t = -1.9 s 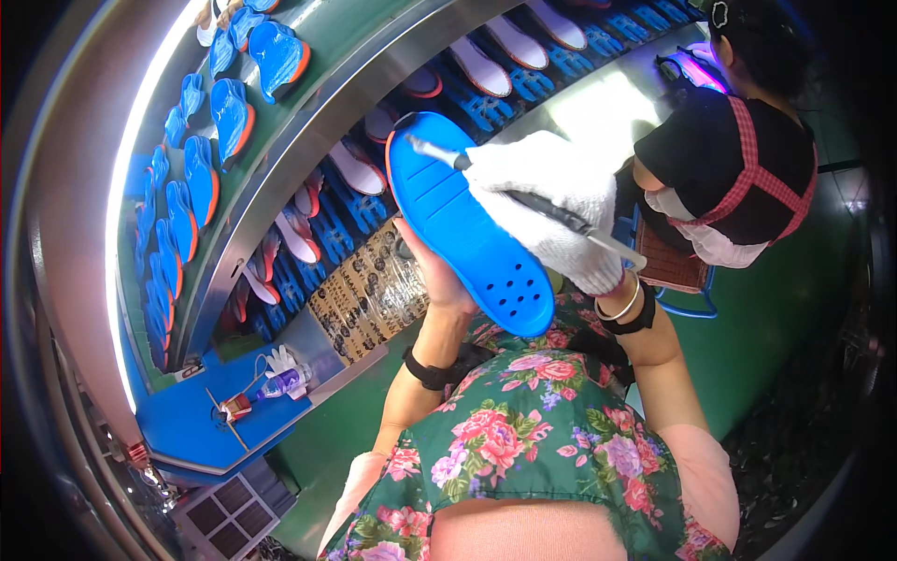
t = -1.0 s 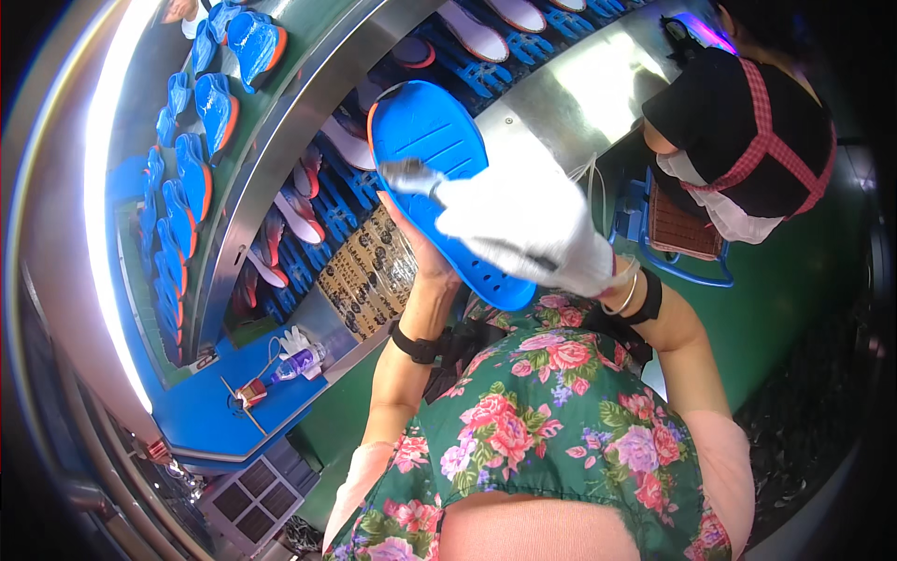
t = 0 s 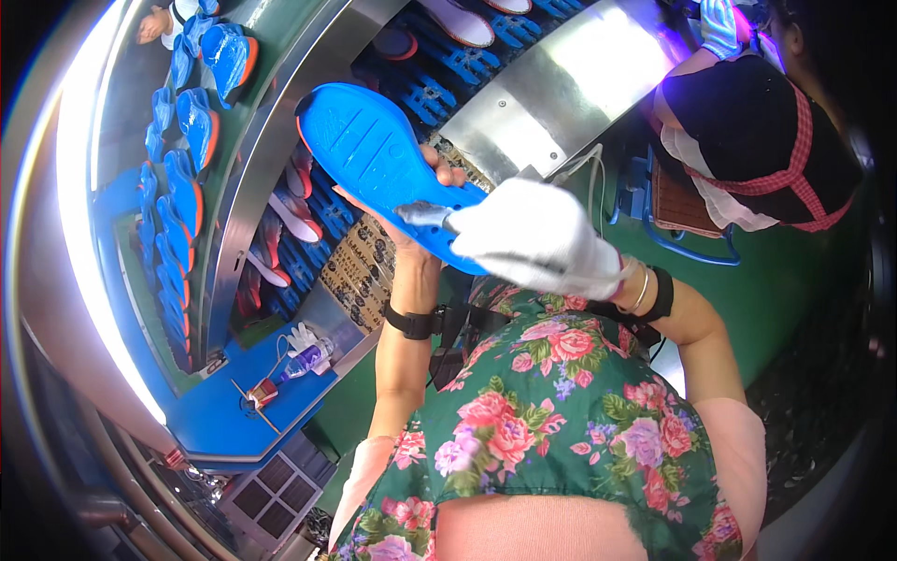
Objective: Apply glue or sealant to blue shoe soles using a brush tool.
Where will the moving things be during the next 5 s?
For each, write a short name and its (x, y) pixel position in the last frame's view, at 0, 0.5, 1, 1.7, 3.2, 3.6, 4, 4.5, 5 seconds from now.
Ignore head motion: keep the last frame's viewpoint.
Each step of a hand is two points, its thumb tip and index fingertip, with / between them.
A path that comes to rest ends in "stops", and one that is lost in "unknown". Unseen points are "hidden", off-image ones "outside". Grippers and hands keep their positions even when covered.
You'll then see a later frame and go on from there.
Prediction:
glue brush with feed tube: (493, 236) (508, 288) (517, 289) (542, 195) (490, 183) (491, 198) (508, 203) (521, 234) (549, 214)
blue shoe sole with orange rim: (392, 180) (407, 180) (445, 182) (487, 191) (453, 143) (415, 142) (406, 137) (415, 133) (441, 122)
left hand: (333, 195)/(422, 145) (335, 188)/(414, 145) (365, 155)/(471, 146) (471, 182)/(497, 167) (434, 174)/(478, 144) (390, 180)/(461, 117) (375, 165)/(442, 106) (362, 162)/(440, 100) (377, 152)/(469, 96)
right hand: (479, 259)/(464, 249) (497, 309)/(484, 300) (503, 295)/(492, 296) (542, 203)/(534, 191) (494, 190)/(465, 168) (490, 203)/(475, 184) (492, 219)/(480, 201) (507, 252)/(496, 241) (532, 233)/(525, 220)

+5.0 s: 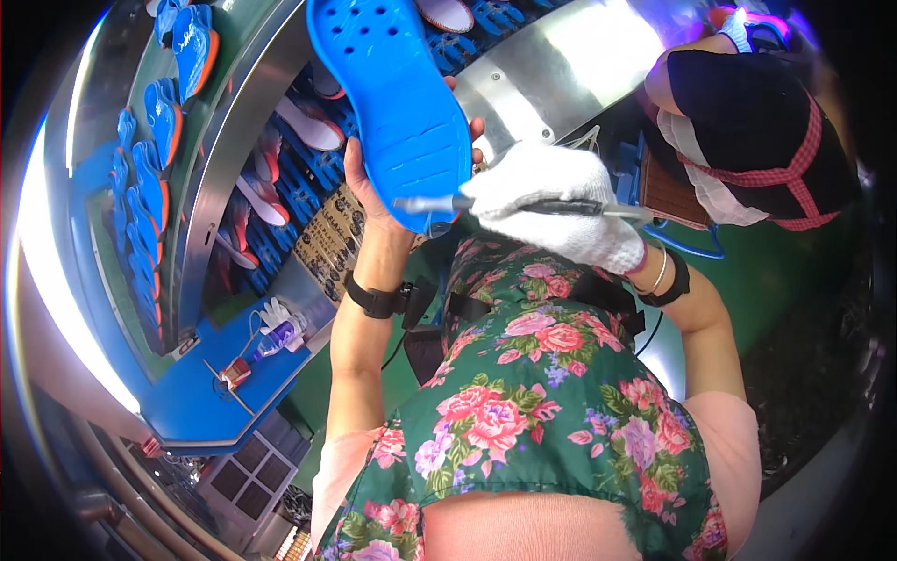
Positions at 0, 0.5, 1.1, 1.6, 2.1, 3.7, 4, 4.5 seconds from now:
glue brush with feed tube: (512, 206) (513, 221) (541, 238) (568, 119) (534, 223) (567, 145) (568, 135) (580, 129)
blue shoe sole with orange rim: (399, 105) (456, 114) (483, 118) (489, 121) (455, 82) outside outside outside
left hand: (332, 137)/(437, 79) (364, 114)/(472, 94) (404, 110)/(500, 104) (422, 119)/(511, 111) (399, 92)/(483, 76) (228, 26)/outside outside outside
right hand: (493, 226)/(485, 213) (514, 243)/(490, 238) (527, 252)/(523, 246) (558, 135)/(551, 118) (521, 239)/(512, 228) (548, 147)/(539, 135) (549, 142)/(540, 129) (564, 131)/(554, 120)

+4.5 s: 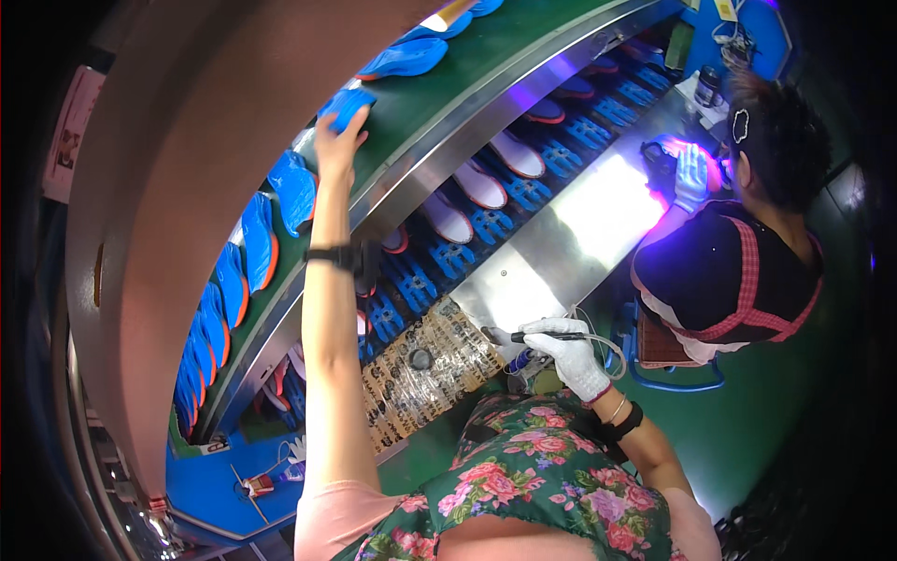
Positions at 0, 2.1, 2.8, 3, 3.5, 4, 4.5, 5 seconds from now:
glue brush with feed tube: (544, 337) (504, 356) (498, 379) (492, 412) (503, 394) (503, 432) (517, 407) (544, 340)
blue shoe sole with orange rim: (346, 109) (469, 367) (446, 343) (438, 338) (427, 333) (445, 321) (471, 322) (499, 334)
left hand: (361, 115)/(340, 117) (405, 349)/(478, 308) (386, 338)/(454, 303) (384, 336)/(461, 311) (374, 329)/(451, 306) (386, 303)/(466, 291) (409, 282)/(494, 287) (483, 324)/(509, 313)
right hand: (530, 341)/(524, 331) (497, 368)/(488, 356) (491, 393)/(479, 383) (483, 427)/(471, 419) (493, 412)/(482, 403) (496, 436)/(483, 433) (506, 417)/(497, 413) (540, 347)/(533, 333)

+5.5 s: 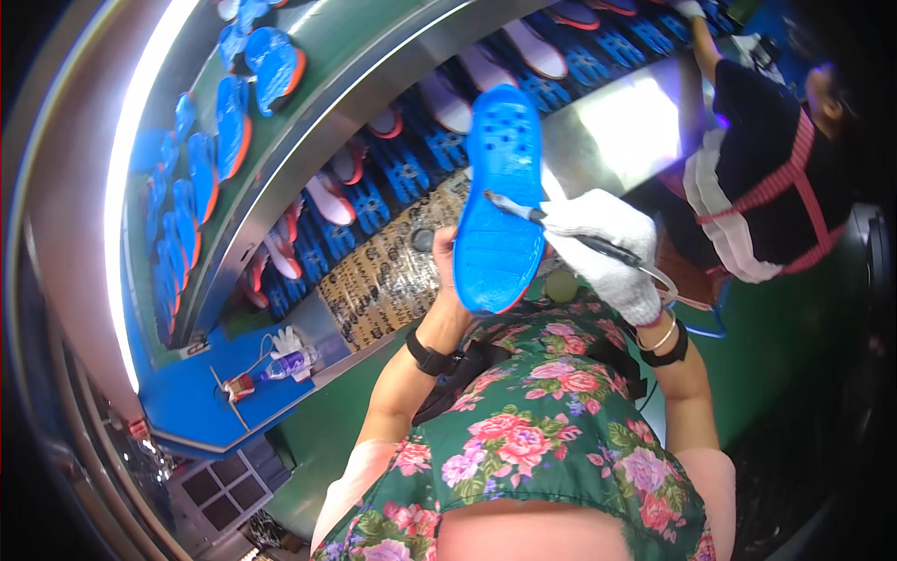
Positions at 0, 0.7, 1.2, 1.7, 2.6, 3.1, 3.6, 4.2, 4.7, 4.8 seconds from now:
glue brush with feed tube: (572, 231) (520, 235) (534, 210) (532, 229) (558, 266) (546, 302) (545, 273) (555, 252) (554, 274) (561, 240)
blue shoe sole with orange rim: (502, 201) (494, 206) (476, 181) (468, 170) (485, 178) (507, 152) (527, 138) (546, 160) (523, 158) (528, 155)
left hand: (434, 217)/(513, 194) (471, 232)/(515, 209) (439, 205)/(491, 184) (422, 194)/(490, 165) (417, 198)/(508, 170) (429, 172)/(522, 153) (453, 144)/(531, 149) (466, 151)/(530, 174) (453, 145)/(524, 150) (447, 145)/(534, 150)
right hand: (557, 236)/(555, 222) (508, 251)/(489, 226) (517, 220)/(511, 194) (517, 248)/(507, 230) (539, 287)/(534, 276) (537, 316)/(525, 309) (542, 297)/(530, 284) (558, 276)/(541, 266) (544, 291)/(536, 282) (548, 252)/(547, 240)

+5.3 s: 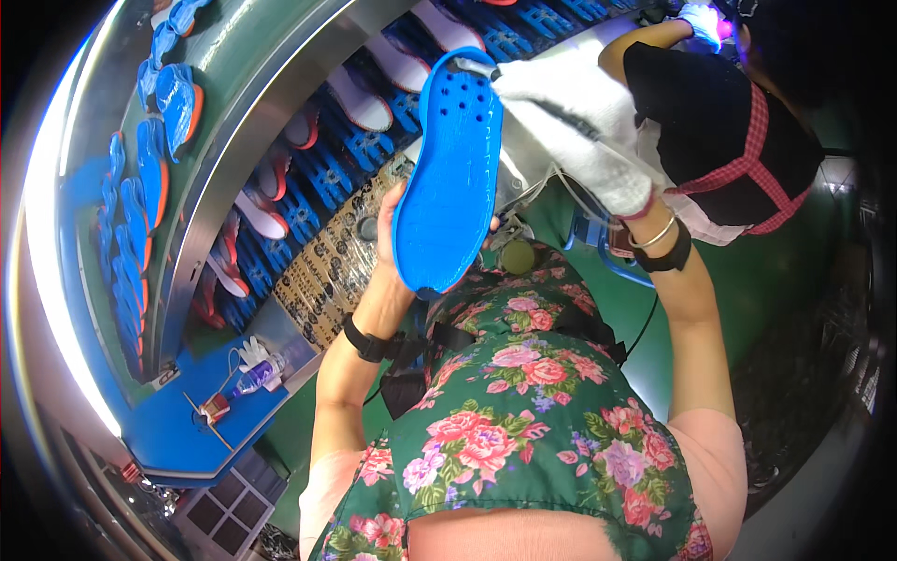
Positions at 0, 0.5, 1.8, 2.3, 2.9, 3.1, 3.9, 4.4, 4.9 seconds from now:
glue brush with feed tube: (540, 101) (487, 221) (610, 92) (542, 155) (549, 165) (562, 164) (517, 122) (492, 165) (493, 233)
blue shoe sole with orange rim: (450, 175) (413, 132) (332, 90) (235, 30) stops
blue shoe sole with orange rim: hidden hidden outside outside outside outside (442, 143) (460, 199) (457, 214)
left hand: (389, 177)/(473, 170) (359, 154)/(440, 134) (245, 181)/(361, 62) (202, 78)/(245, 20) outside outside (366, 156)/(440, 112) (401, 194)/(453, 148) (386, 210)/(454, 165)
right hand: (522, 107)/(509, 89) (468, 236)/(462, 225) (622, 97)/(622, 80) (541, 157)/(540, 149) (541, 165)/(536, 154) (557, 165)/(552, 153) (513, 141)/(504, 117) (489, 204)/(484, 183) (490, 245)/(483, 227)

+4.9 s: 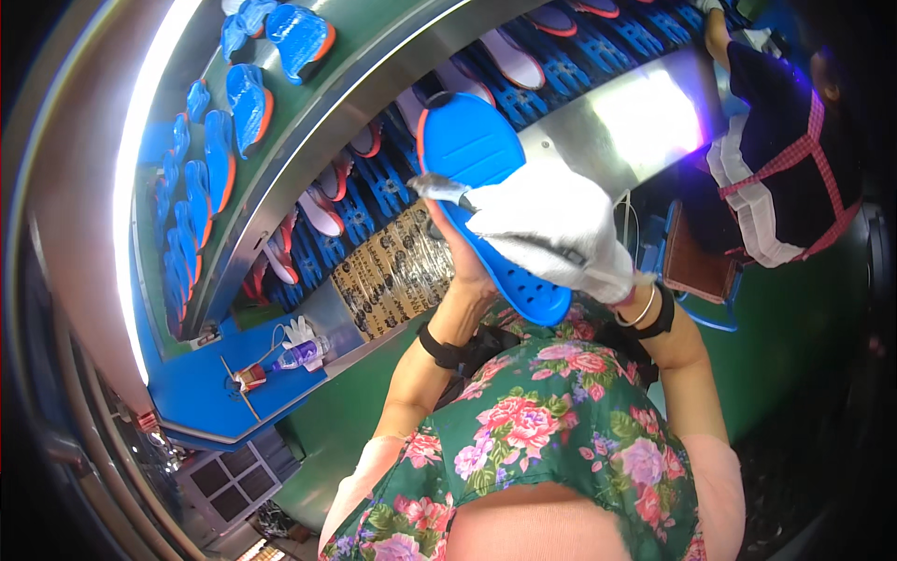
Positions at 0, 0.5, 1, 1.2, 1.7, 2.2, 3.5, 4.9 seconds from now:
glue brush with feed tube: (502, 219) (543, 220) (527, 255) (548, 240) (554, 257) (559, 284) (593, 177) (563, 180)
blue shoe sole with orange rim: (484, 208) (482, 213) (469, 193) (462, 191) (456, 171) (463, 167) (531, 181) (513, 178)
left hand: (415, 201)/(488, 161) (410, 205)/(465, 163) (396, 192)/(482, 164) (383, 196)/(481, 159) (380, 185)/(472, 136) (380, 165)/(477, 135) (501, 166)/(537, 155) (480, 195)/(536, 171)
right hand: (502, 233)/(486, 209) (531, 237)/(526, 216) (515, 271)/(499, 262) (538, 257)/(529, 238) (540, 273)/(527, 263) (547, 296)/(536, 280) (589, 183)/(582, 167) (559, 185)/(533, 157)

